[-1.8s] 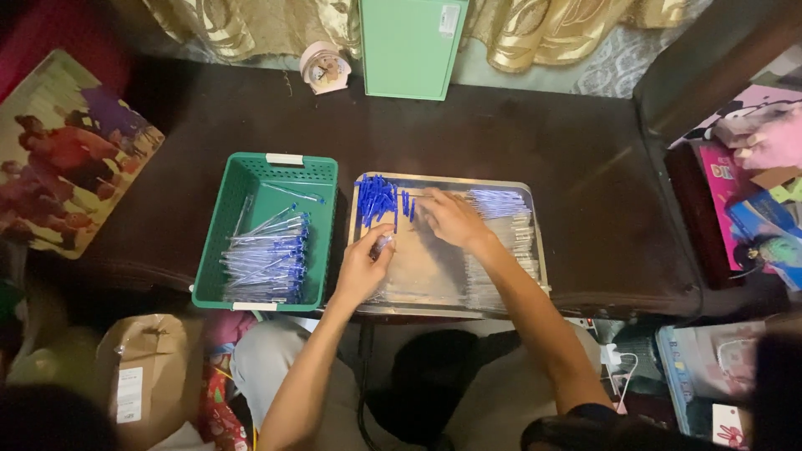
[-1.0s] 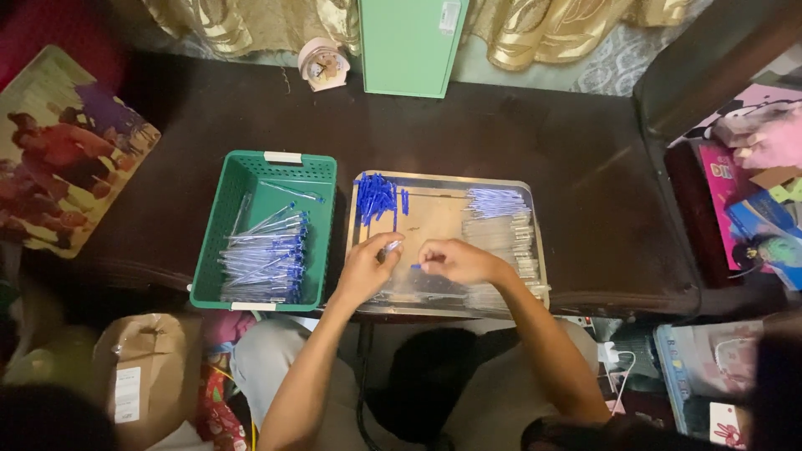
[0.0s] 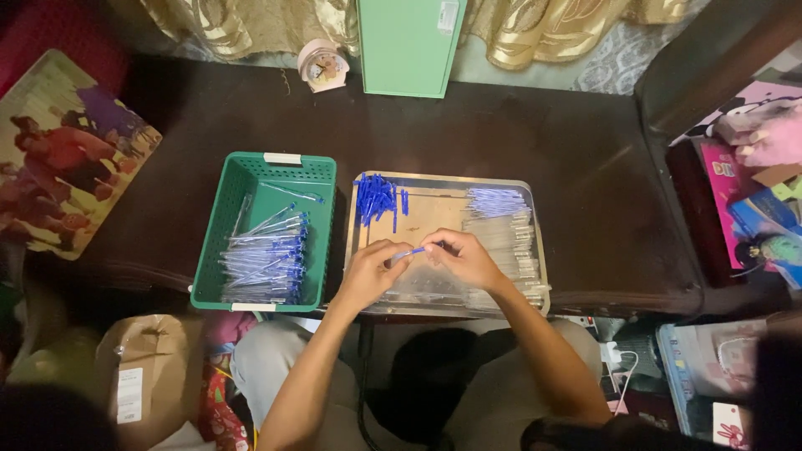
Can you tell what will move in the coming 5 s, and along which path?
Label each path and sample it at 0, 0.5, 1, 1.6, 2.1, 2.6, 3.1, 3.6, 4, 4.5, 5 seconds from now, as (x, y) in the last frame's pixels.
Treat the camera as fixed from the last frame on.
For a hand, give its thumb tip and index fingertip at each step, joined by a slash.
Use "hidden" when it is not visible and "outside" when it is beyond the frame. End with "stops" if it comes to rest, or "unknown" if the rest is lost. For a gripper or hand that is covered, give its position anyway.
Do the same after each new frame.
left hand: (409, 259)/(413, 253) (410, 261)/(412, 252) (409, 265)/(410, 255) (406, 264)/(411, 258) (298, 232)/(302, 229) (288, 243)/(295, 241) (272, 240)/(274, 240) (298, 227)/(293, 228) (486, 263)/(488, 256) (515, 253)/(512, 244) (522, 244)/(520, 235)
right hand: (430, 249)/(422, 246) (421, 250)/(412, 249) (411, 257)/(410, 252) (409, 269)/(418, 250) (453, 228)/(453, 217) (456, 225)/(453, 214) (464, 220)/(462, 208) (518, 195)/(513, 187) (518, 193)/(515, 187) (520, 195)/(515, 189) (512, 197)/(507, 193)

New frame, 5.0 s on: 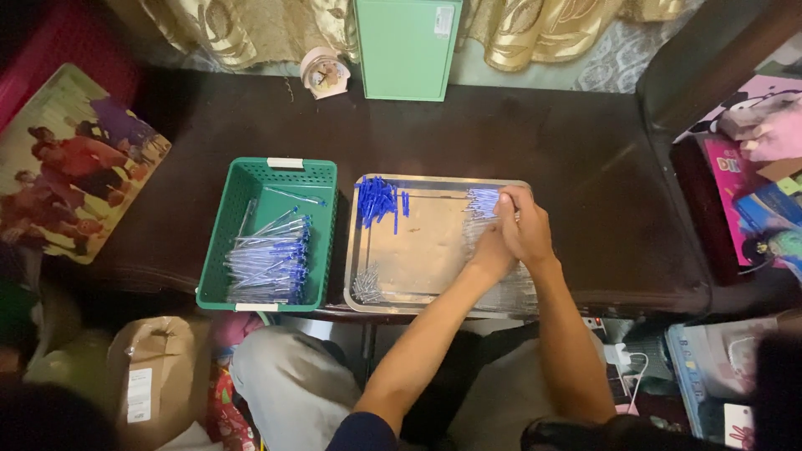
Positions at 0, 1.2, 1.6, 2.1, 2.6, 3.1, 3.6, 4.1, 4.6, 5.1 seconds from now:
clear pen barrel: hidden (397, 240) (384, 242) (376, 243) (376, 243) (374, 244) (371, 247) (374, 254) (382, 258) (383, 259)
small metal pen spring: hidden hidden hidden hidden hidden hidden hidden (401, 273) (402, 254) hidden
left hand: (519, 245)/(517, 236) (395, 253)/(408, 231) (388, 251)/(398, 234) (386, 248)/(394, 236) (386, 249)/(394, 239) (383, 250)/(390, 240) (380, 251)/(387, 243) (381, 259)/(391, 248) (394, 263)/(403, 254) (396, 263)/(404, 258)
right hand: (504, 198)/(500, 194) (409, 292)/(399, 266) (389, 304)/(376, 284) (386, 305)/(385, 297) (381, 302)/(384, 298) (384, 302)/(387, 296) (388, 303)/(389, 294) (401, 283)/(401, 276) (406, 259)/(404, 256) (413, 255)/(401, 250)

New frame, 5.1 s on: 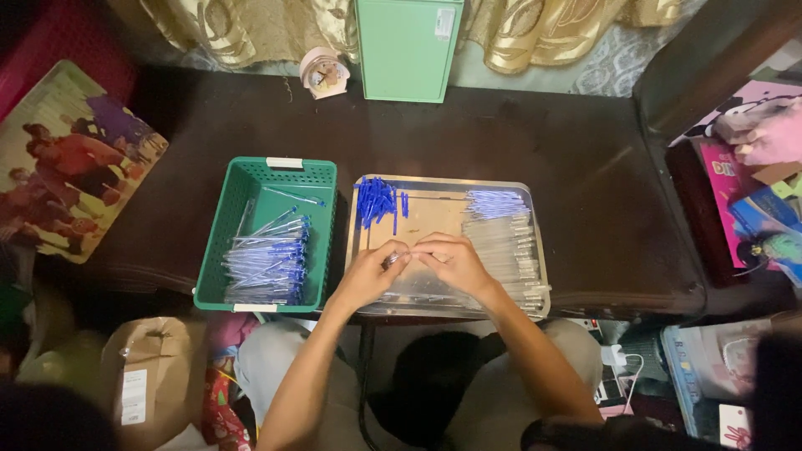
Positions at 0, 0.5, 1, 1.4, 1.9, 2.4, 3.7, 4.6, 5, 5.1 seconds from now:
thin pen ink refill: hidden hidden hidden hidden hidden hidden (440, 250) (422, 249) (412, 248) (410, 246)
right hand: (421, 254)/(409, 249) (423, 256)/(407, 247) (468, 218)/(456, 209) (504, 202)/(501, 195) (504, 206)/(501, 203) (502, 204)/(502, 203) (447, 255)/(439, 248) (436, 261)/(432, 235) (432, 254)/(425, 241) (432, 250)/(426, 238)

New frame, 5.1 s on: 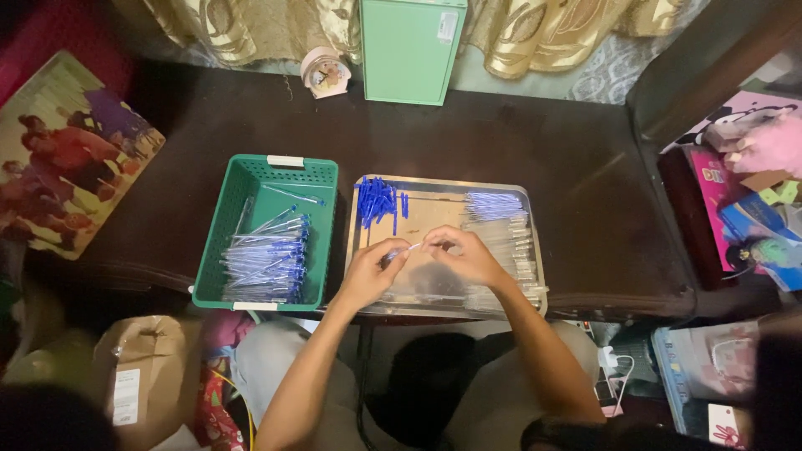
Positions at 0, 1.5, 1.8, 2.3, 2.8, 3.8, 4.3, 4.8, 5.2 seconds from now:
clear pen barrel: (390, 257) (380, 252) (380, 254) (389, 262) (390, 264) (392, 269) stops
blue pen top: (406, 207) hidden (424, 235) (435, 243) (429, 249) (413, 263) (405, 269) stops
left hand: (407, 256)/(410, 251) (388, 253)/(395, 248) (392, 255)/(396, 250) (406, 263)/(409, 260) (403, 265)/(409, 261) (407, 271)/(411, 265) (404, 277)/(408, 264) stops
right hand: (431, 253)/(425, 241) (416, 210)/(419, 204) (429, 222)/(425, 216) (447, 242)/(444, 232) (439, 247)/(436, 238) (422, 264)/(415, 260) (419, 270)/(417, 262) (414, 272)/(412, 255) (412, 273)/(412, 250)

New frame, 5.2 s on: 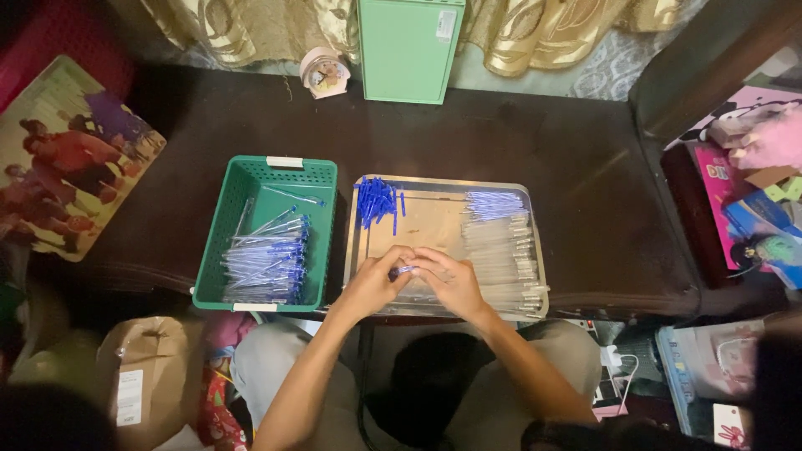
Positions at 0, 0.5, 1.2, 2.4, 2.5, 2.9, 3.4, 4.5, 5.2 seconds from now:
clear pen barrel: (395, 271) (329, 247) hidden hidden hidden hidden hidden hidden hidden
blue pen top: (405, 268) (355, 238) hidden hidden hidden hidden hidden hidden hidden
left hand: (407, 277)/(412, 261) (349, 244)/(358, 243) (283, 251)/(294, 240) (327, 250)/(336, 225) (374, 245)/(387, 228) (495, 254)/(504, 238) (512, 259)/(510, 252) (514, 255)/(511, 241) (500, 265)/(506, 254)
right hand: (413, 269)/(413, 246) (429, 260)/(433, 237) (437, 251)/(436, 239) (507, 214)/(511, 207) (513, 212)/(516, 205) (523, 211)/(525, 204) (516, 215)/(517, 208) (509, 219)/(509, 211) (511, 219)/(510, 211)

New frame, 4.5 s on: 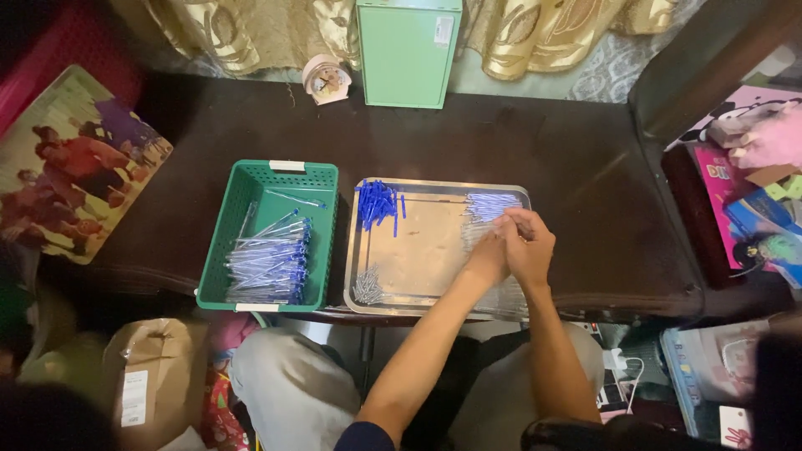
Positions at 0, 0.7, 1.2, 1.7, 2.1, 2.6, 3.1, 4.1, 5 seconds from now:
clear pen barrel: hidden hidden (401, 245) (390, 253) (390, 254) (386, 254) (380, 256) (385, 266) (388, 266)
small metal pen spring: hidden hidden hidden hidden hidden hidden (396, 275) (404, 261) hidden
left hand: (512, 256)/(510, 243) (498, 266)/(504, 256) (393, 256)/(419, 235) (392, 258)/(403, 245) (394, 258)/(403, 248) (391, 256)/(398, 247) (383, 256)/(391, 242) (398, 268)/(401, 262) (403, 270)/(402, 264)
right hand: (504, 220)/(504, 212) (507, 220)/(506, 212) (429, 280)/(416, 263) (383, 298)/(378, 291) (387, 295)/(377, 288) (377, 294)/(371, 281) (396, 284)/(392, 273) (412, 263)/(404, 258) (409, 262)/(403, 256)

